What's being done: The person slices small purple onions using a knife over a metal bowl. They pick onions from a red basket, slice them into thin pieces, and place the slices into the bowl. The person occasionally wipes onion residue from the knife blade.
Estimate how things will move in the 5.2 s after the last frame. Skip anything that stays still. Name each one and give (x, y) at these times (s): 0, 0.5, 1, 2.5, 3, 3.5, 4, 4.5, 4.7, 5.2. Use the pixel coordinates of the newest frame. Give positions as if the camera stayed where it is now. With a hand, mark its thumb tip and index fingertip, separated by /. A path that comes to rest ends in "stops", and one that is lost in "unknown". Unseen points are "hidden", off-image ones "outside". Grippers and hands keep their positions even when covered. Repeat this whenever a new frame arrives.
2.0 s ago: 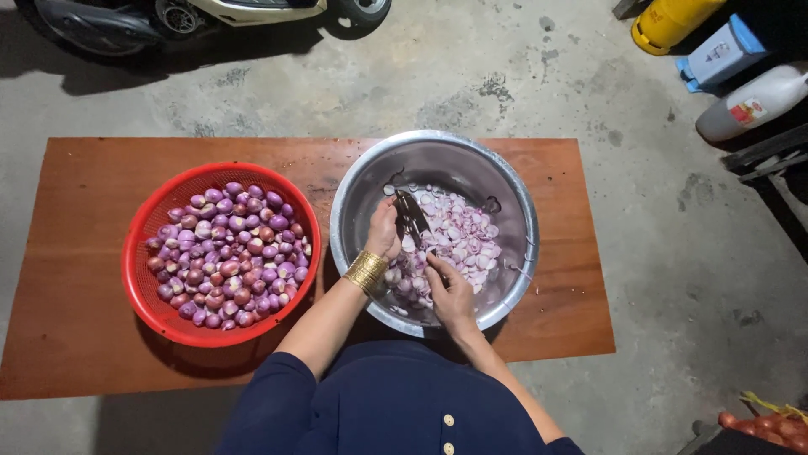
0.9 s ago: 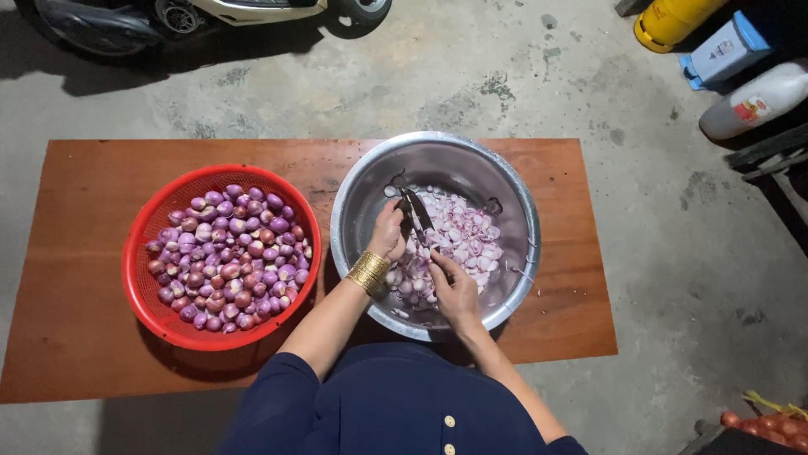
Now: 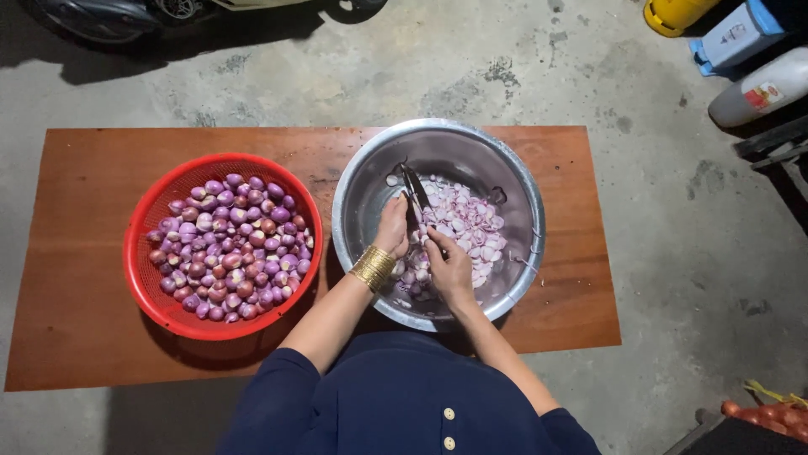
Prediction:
dark-bladed knife with wooden handle: (420, 215) (420, 212) (419, 212) (519, 250) (518, 255) (476, 244) (450, 248) (452, 254) (460, 244) (460, 242)
left hand: (406, 189)/(413, 199) (410, 189)/(418, 202) (404, 203)/(416, 213) (402, 228)/(401, 228) (408, 228)/(402, 238) (424, 230)/(426, 229) (454, 258)/(439, 242) (410, 233)/(403, 244) (417, 241)/(406, 238) (423, 246)/(424, 259)
right hand: (429, 242)/(429, 227) (430, 243)/(430, 228) (428, 239)/(431, 222) (535, 270)/(532, 257) (540, 279)/(536, 264) (496, 264)/(476, 270) (468, 267)/(445, 273) (466, 275)/(462, 273) (461, 275)/(478, 260) (459, 277)/(477, 255)

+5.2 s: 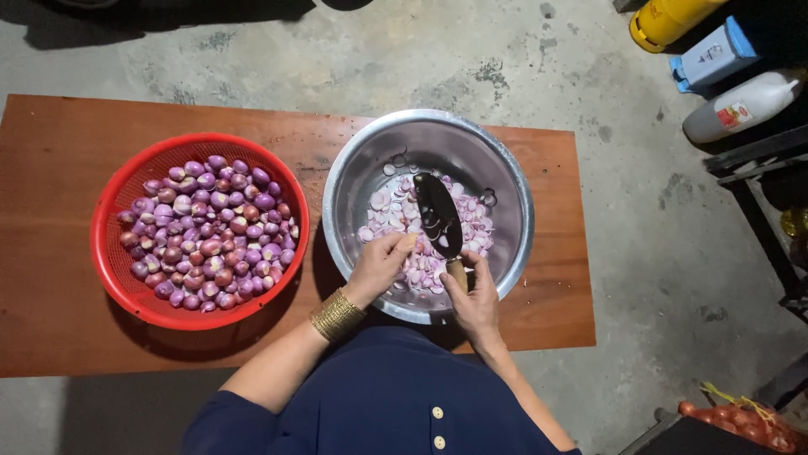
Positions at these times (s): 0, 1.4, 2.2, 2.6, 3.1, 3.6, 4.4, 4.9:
dark-bladed knife with wooden handle: (447, 238) (437, 245) (434, 248) (441, 253) (434, 242) (436, 254) (465, 238) (454, 233)
left hand: (409, 240)/(410, 253) (441, 290)/(421, 278) (436, 293)/(416, 281) (441, 306)/(425, 291) (435, 287)/(419, 273) (448, 247)/(436, 209) (395, 234)/(401, 217) (392, 218)/(394, 225)
right hand: (445, 273)/(463, 252) (451, 223)/(454, 225) (460, 235)/(458, 225) (446, 237)/(442, 228) (419, 276)/(421, 253) (424, 279)/(422, 285) (462, 273)/(476, 263) (456, 272)/(459, 258)

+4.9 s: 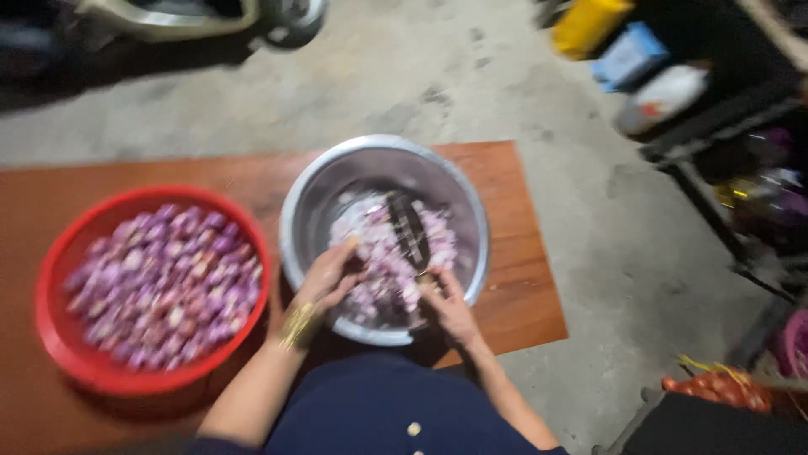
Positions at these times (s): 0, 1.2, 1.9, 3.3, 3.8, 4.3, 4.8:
dark-bladed knife with wooden handle: (415, 250) (373, 269) (375, 267) (371, 270) (370, 267) (362, 256) (367, 246)
small purple onion: (355, 257) (341, 246) (349, 240) (337, 241) (336, 241) (329, 232) (340, 235)
left hand: (353, 243)/(356, 250) (351, 235)/(354, 239) (349, 232)/(355, 231) (354, 233)/(357, 233) (339, 227)/(342, 224) (341, 220)/(344, 220) (354, 226)/(359, 221)
right hand: (423, 288)/(424, 274) (390, 302)/(389, 276) (394, 299)/(388, 277) (383, 306)/(383, 278) (381, 301)/(378, 276) (373, 289)/(370, 264) (378, 283)/(375, 262)

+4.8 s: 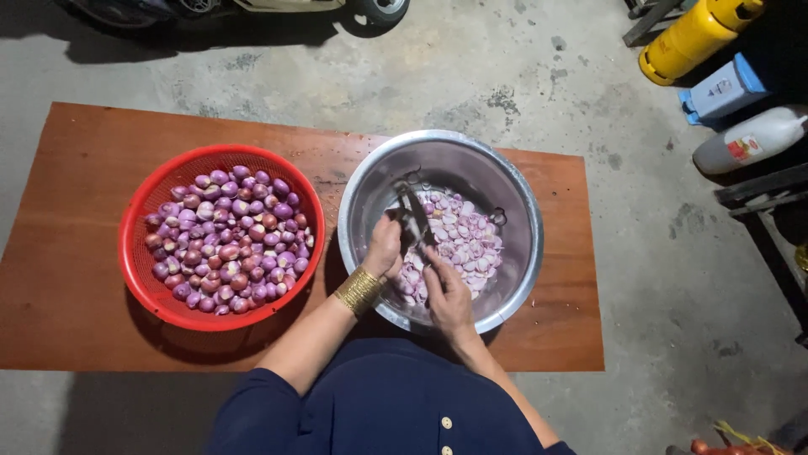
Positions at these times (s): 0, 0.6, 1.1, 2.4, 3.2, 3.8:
dark-bladed knife with wooden handle: (419, 236) (418, 238) (417, 246) (442, 238) (443, 250) (423, 255)
left hand: (409, 215)/(414, 211) (407, 224)/(417, 226) (397, 223)/(405, 234) (382, 212)/(399, 221) (394, 211)/(390, 218) (404, 226)/(406, 223)
right hand: (425, 274)/(425, 253) (428, 267)/(428, 247) (421, 280)/(422, 260) (452, 266)/(456, 247) (454, 283)/(456, 260) (431, 288)/(433, 264)

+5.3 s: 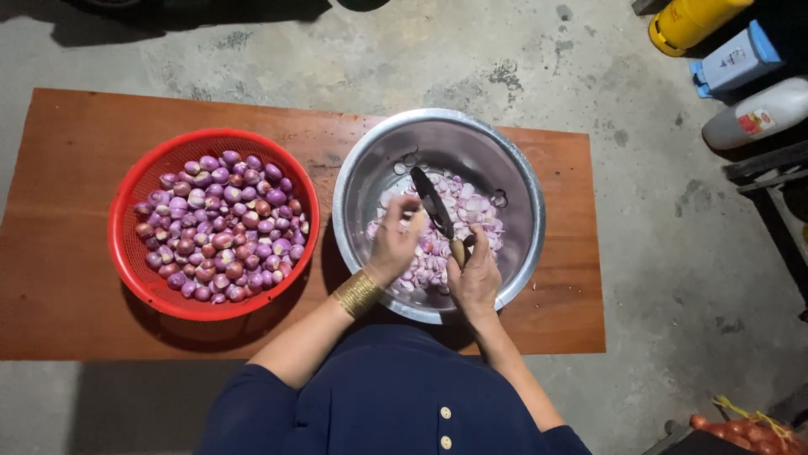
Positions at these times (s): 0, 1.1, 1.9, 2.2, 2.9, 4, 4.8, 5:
dark-bladed knife with wooden handle: (446, 225) (439, 240) (476, 231) (453, 231) (441, 238) (435, 224) stops
small purple onion: hidden hidden hidden hidden (365, 191) (413, 205) stops
left hand: (424, 214)/(421, 201) (419, 225)/(409, 204) (290, 183)/(293, 184) (296, 196)/(272, 190) (358, 193)/(365, 191) (414, 203)/(413, 193) stops
right hand: (454, 259)/(474, 226) (447, 274)/(471, 238) (476, 265)/(499, 241) (457, 265)/(470, 240) (443, 271)/(452, 247) (432, 256)/(435, 238) (432, 250)/(437, 234) (424, 252)/(429, 238)

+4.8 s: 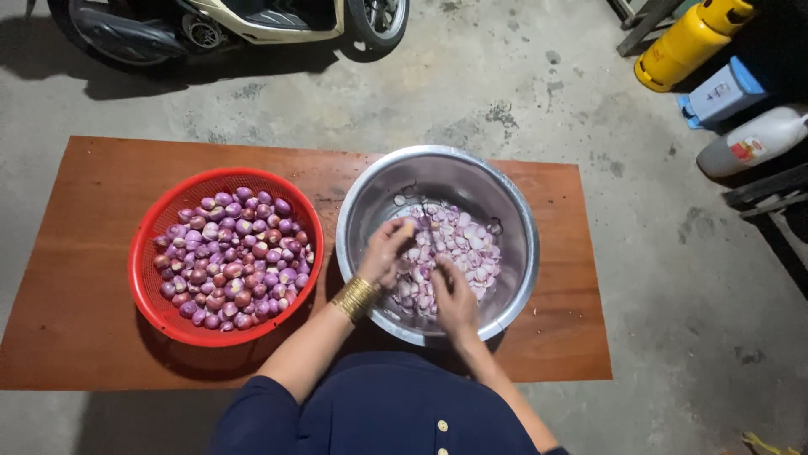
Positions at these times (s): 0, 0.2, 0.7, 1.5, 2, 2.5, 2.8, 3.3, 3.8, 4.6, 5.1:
dark-bladed knife with wooden handle: (433, 245) (430, 247) (437, 239) (428, 249) (422, 252) (418, 250) (430, 244) (419, 254) (426, 249) (424, 255) (431, 248)
small purple onion: (412, 226) (412, 229) (421, 238) (401, 222) (398, 223) (395, 224) (415, 229) (393, 227) (408, 230) (399, 232) (411, 231)
right hand: (432, 273)/(437, 259) (425, 276)/(430, 263) (435, 266)/(440, 253) (428, 281)/(431, 262) (425, 288)/(430, 268) (422, 286)/(426, 268) (432, 269)/(436, 256) (423, 286)/(427, 269) (430, 276)/(433, 259) (426, 284)/(430, 266) (432, 279)/(437, 261)

